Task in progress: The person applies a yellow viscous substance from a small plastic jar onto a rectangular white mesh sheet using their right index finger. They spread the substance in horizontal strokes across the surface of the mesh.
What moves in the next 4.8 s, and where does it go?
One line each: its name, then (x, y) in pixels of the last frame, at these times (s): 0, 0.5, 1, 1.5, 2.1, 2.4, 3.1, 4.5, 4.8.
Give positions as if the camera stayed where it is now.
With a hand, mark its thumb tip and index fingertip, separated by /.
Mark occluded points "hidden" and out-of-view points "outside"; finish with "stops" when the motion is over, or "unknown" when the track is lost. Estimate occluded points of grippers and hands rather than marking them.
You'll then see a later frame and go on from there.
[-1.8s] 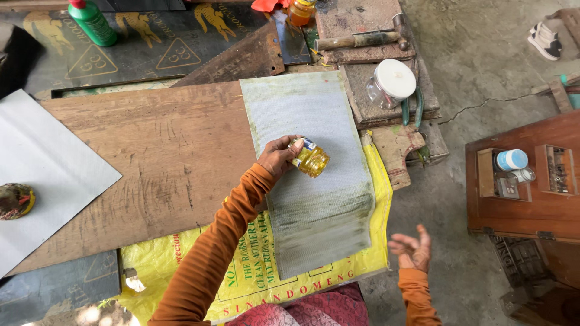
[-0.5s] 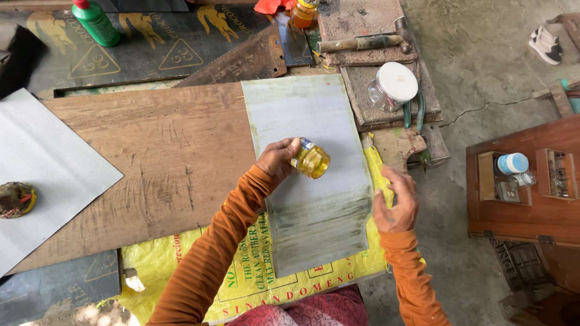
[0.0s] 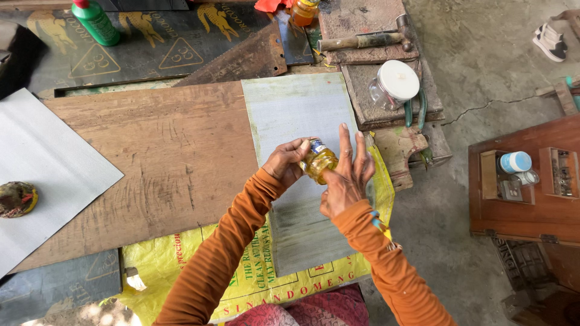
small open jar of yellow substance: (318, 161) (324, 163) (321, 157) (317, 146) (313, 149) stops
left hand: (305, 144)/(318, 142) (314, 146)/(322, 143) (304, 140)/(313, 145) (302, 128)/(309, 133) stops
right hand: (332, 193)/(328, 182) (346, 187)/(337, 177) (360, 190)/(336, 171) (376, 221)/(378, 177) (371, 224)/(371, 182) (345, 232)/(346, 188) (300, 241)/(286, 207) (408, 195)/(408, 182) (373, 223)/(376, 180)

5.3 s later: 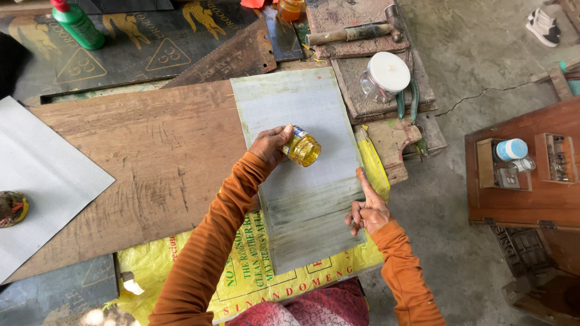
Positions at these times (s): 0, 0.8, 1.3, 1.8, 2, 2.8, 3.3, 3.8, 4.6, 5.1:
small open jar of yellow substance: (301, 147) (302, 147) (299, 148) (301, 152) (300, 153) (312, 160) (315, 162) (303, 147) stops
left hand: (288, 127)/(296, 130) (288, 127)/(295, 132) (285, 128)/(295, 134) (285, 131)/(296, 136) (285, 132)/(296, 136) (299, 140)/(309, 142) (304, 140)/(315, 145) (289, 130)/(298, 131) stops
right hand: (360, 214)/(360, 172) (291, 229)/(271, 186) (338, 192)/(323, 169) (367, 214)/(405, 190) (372, 215)/(408, 191) (372, 210)/(359, 192) (340, 193)/(321, 177) (384, 190)/(374, 183) (364, 217)/(361, 173) (309, 234)/(293, 193)

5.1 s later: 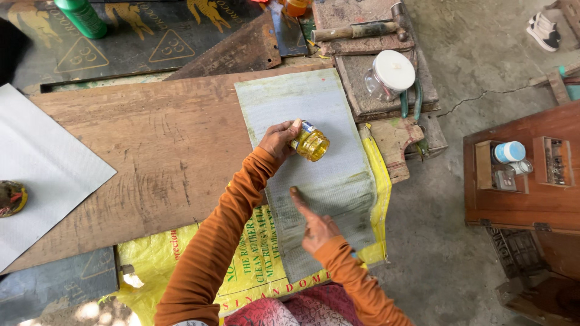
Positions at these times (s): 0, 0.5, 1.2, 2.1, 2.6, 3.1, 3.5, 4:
small open jar of yellow substance: (310, 141) (310, 143) (310, 144) (310, 145) (313, 156) (316, 156) (323, 157) (320, 159)
rectangular white mesh sheet with smears: (312, 171) (312, 171) (312, 171) (307, 174) (311, 185) stops
left hand: (296, 127)/(304, 124) (294, 128)/(304, 125) (295, 130)/(304, 126) (295, 131)/(303, 126) (300, 142)/(308, 138) (304, 134)/(319, 137) (309, 137)/(321, 134) (311, 139)/(320, 137)
right hand: (312, 229)/(297, 188) (343, 208)/(346, 178) (315, 227)/(309, 186) (366, 231)/(402, 211) (379, 244)/(406, 221) (337, 196)/(321, 168) (330, 183)/(326, 176) (343, 181)/(332, 170)

